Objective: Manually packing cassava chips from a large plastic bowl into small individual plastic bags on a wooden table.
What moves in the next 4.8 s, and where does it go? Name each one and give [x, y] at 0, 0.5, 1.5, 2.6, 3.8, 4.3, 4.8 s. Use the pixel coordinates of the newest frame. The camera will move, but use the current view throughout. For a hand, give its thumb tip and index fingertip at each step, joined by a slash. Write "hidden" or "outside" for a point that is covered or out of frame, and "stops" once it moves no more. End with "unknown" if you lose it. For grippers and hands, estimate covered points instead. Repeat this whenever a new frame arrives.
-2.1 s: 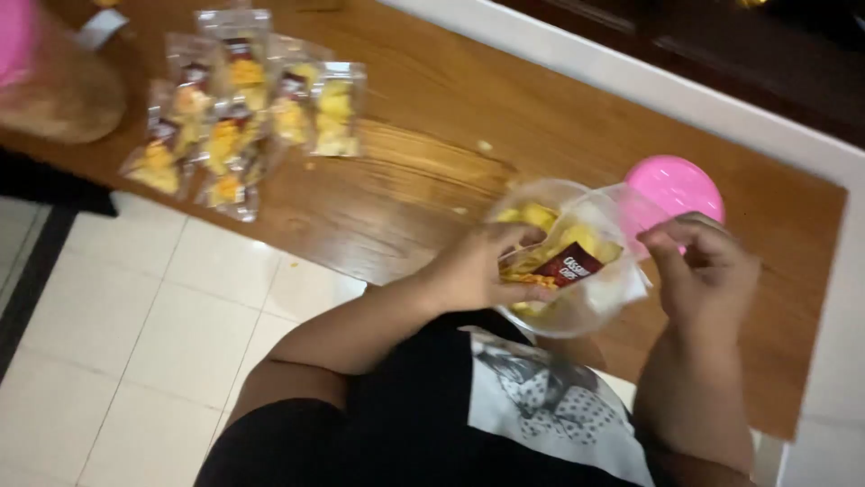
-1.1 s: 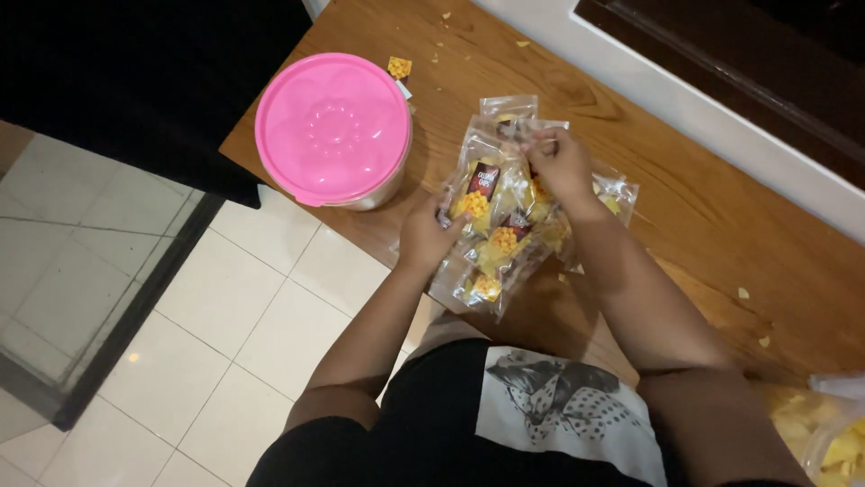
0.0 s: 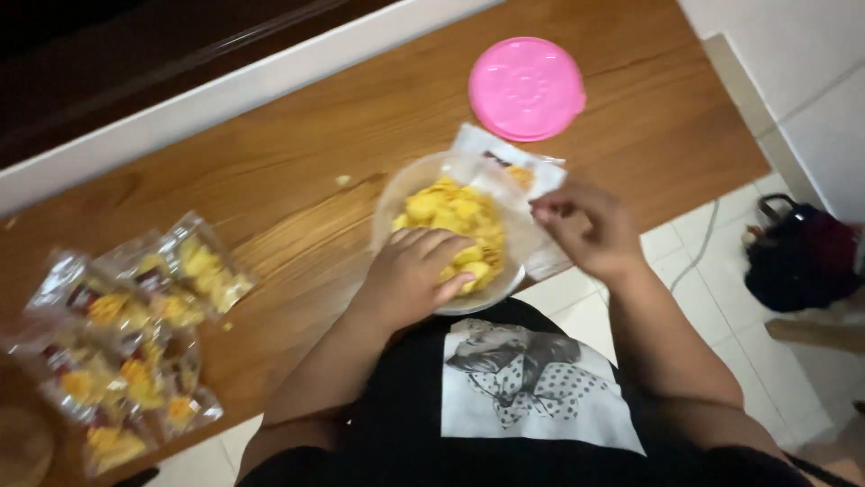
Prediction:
clear cassava chips bag: [508, 169] [508, 169] [527, 109] [536, 224] [500, 179] [543, 113] [498, 131]
left hand: [472, 275]/[474, 241] [469, 249]/[462, 221] [466, 235]/[455, 209] [553, 241]/[545, 161] [508, 214]/[496, 210] [498, 204]/[485, 202] [482, 208]/[470, 200]
right hand: [536, 218]/[538, 203] [515, 196]/[536, 164] [558, 138]/[553, 137] [538, 246]/[516, 227] [525, 216]/[523, 215] [508, 202]/[520, 199] [495, 211]/[507, 206]

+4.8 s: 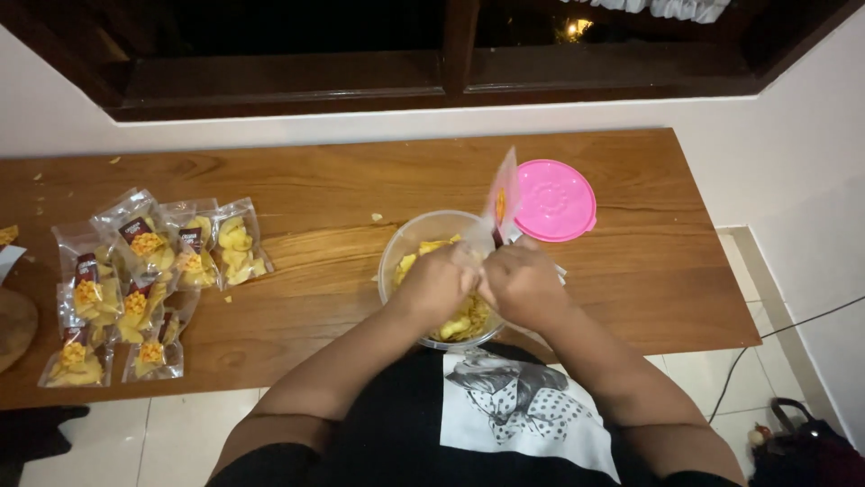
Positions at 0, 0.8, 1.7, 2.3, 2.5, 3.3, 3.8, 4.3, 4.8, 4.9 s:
clear cassava chips bag: [501, 210] [414, 240] [399, 234] [388, 274] [370, 262] [375, 281] [371, 284] [376, 285] [358, 277] [360, 277]
handful of yellow cassava chips: hidden hidden hidden hidden hidden hidden hidden [421, 304] [458, 269] [460, 266]
left hand: [472, 270]/[465, 262] [476, 286]/[473, 204] [348, 211]/[391, 179] [414, 338]/[398, 215] [402, 296]/[374, 217] [386, 326]/[406, 245] [389, 279]/[386, 241] [397, 294]/[396, 239] [403, 318]/[389, 232] [409, 313]/[390, 233]
right hand: [479, 270]/[490, 271] [470, 309]/[483, 281] [423, 297]/[412, 277] [406, 290]/[410, 278] [450, 250]/[451, 227] [402, 281]/[405, 273] [412, 300]/[422, 267] [428, 312]/[419, 292] [466, 271]/[468, 246] [470, 269]/[476, 244]

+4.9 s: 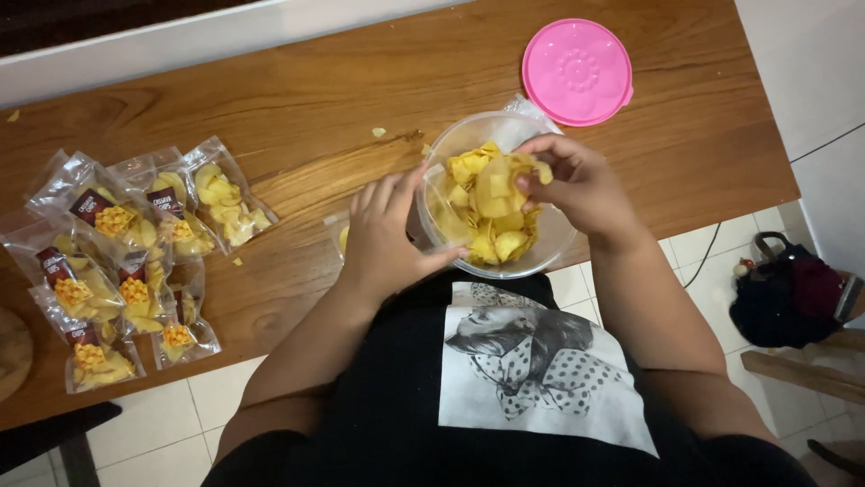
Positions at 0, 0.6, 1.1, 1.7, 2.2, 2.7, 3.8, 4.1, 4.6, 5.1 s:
clear cassava chips bag: [399, 223] [408, 220] [414, 218] [421, 212] [532, 125] [537, 132] [352, 216] [419, 226] [452, 232] [449, 239]
handful of yellow cassava chips: [503, 184] [470, 201] [468, 200] [439, 201] hidden hidden hidden hidden hidden hidden
handful of yellow cassava chips: hidden hidden hidden hidden hidden hidden [489, 222] [493, 201] [486, 210] [463, 231]
left hand: [463, 253]/[425, 163] [485, 237]/[446, 159] [491, 229]/[456, 156] [470, 212]/[426, 155] [445, 228]/[366, 148] [449, 216]/[390, 154] [413, 251]/[357, 167] [457, 248]/[418, 184] [481, 271]/[463, 189] [476, 278]/[469, 198]
right hand: [518, 186]/[518, 153] [495, 204]/[498, 170] [502, 190]/[492, 175] [455, 217]/[459, 208] [596, 81]/[593, 89] [576, 85]/[575, 105] [505, 233]/[503, 217] [507, 209]/[497, 188] [504, 215]/[488, 189] [484, 246]/[478, 244]

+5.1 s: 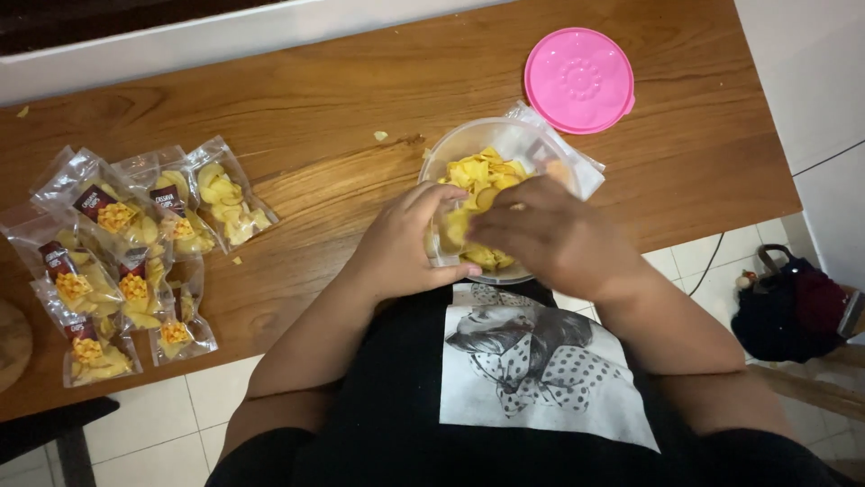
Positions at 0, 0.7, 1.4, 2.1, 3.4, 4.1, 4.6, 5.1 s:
clear cassava chips bag: [446, 237] [422, 258] [425, 279] [426, 271] [464, 270] [354, 325] [47, 267] [102, 229]
handful of yellow cassava chips: [459, 226] [427, 244] hidden hidden hidden hidden hidden hidden
left hand: [472, 276]/[467, 196] [449, 295]/[475, 220] [450, 270]/[484, 244] [458, 256]/[449, 220] [463, 231]/[467, 232] [317, 293]/[320, 283] [100, 297]/[71, 284] [121, 261]/[84, 243]
right hand: [481, 241]/[474, 239] [449, 227]/[461, 236] [486, 246]/[476, 253] [460, 262]/[467, 246] [467, 236]/[465, 239] [353, 261]/[366, 253] [74, 283]/[73, 228] [147, 221]/[141, 202]

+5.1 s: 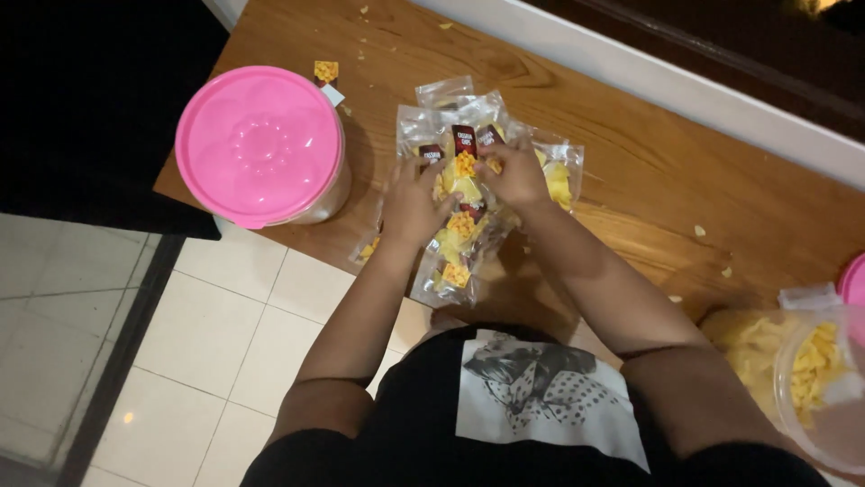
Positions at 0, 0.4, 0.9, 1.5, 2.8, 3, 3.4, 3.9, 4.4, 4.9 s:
clear cassava chips bag: hidden hidden hidden [820, 338] [804, 330] [827, 349] outside outside outside outside
left hand: [458, 196]/[443, 163] [484, 212]/[463, 177] [745, 366]/[767, 335] [851, 423]/outside [852, 424]/outside outside outside outside outside outside
right hand: [476, 170]/[481, 151] [520, 224]/[520, 205] [742, 368]/[745, 354] [818, 356]/[841, 357] [791, 354]/[821, 340] [831, 350]/[840, 348] outside outside outside outside

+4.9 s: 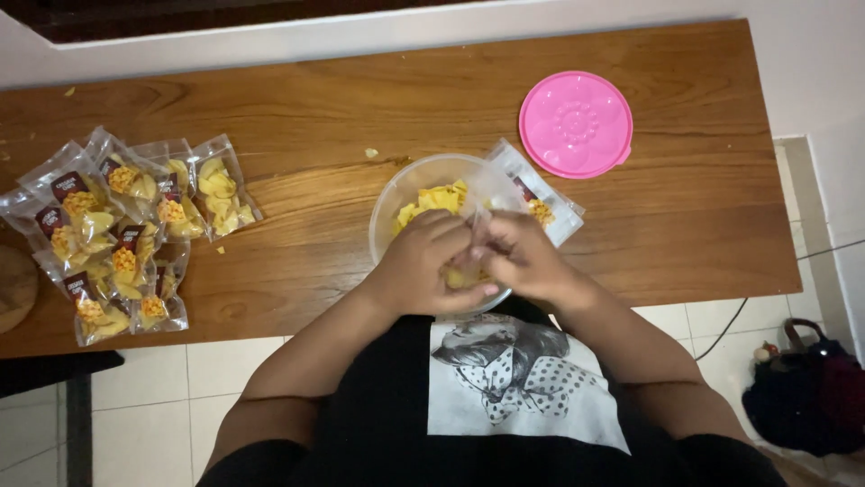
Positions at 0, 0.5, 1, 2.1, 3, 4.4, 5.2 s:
clear cassava chips bag: [484, 219] [493, 177] [445, 237] [377, 227] [360, 222] [359, 238] [377, 234]
left hand: [502, 289]/[460, 264] [444, 228]/[437, 228] [489, 279]/[471, 208] [454, 250]/[405, 176] [389, 246]/[350, 173] [427, 270]/[398, 178] [416, 273]/[388, 184]
right hand: [473, 252]/[471, 252] [462, 229]/[482, 237] [482, 242]/[491, 242] [432, 261]/[413, 253] [464, 294]/[425, 248] [467, 253]/[457, 202] [458, 249]/[465, 197]

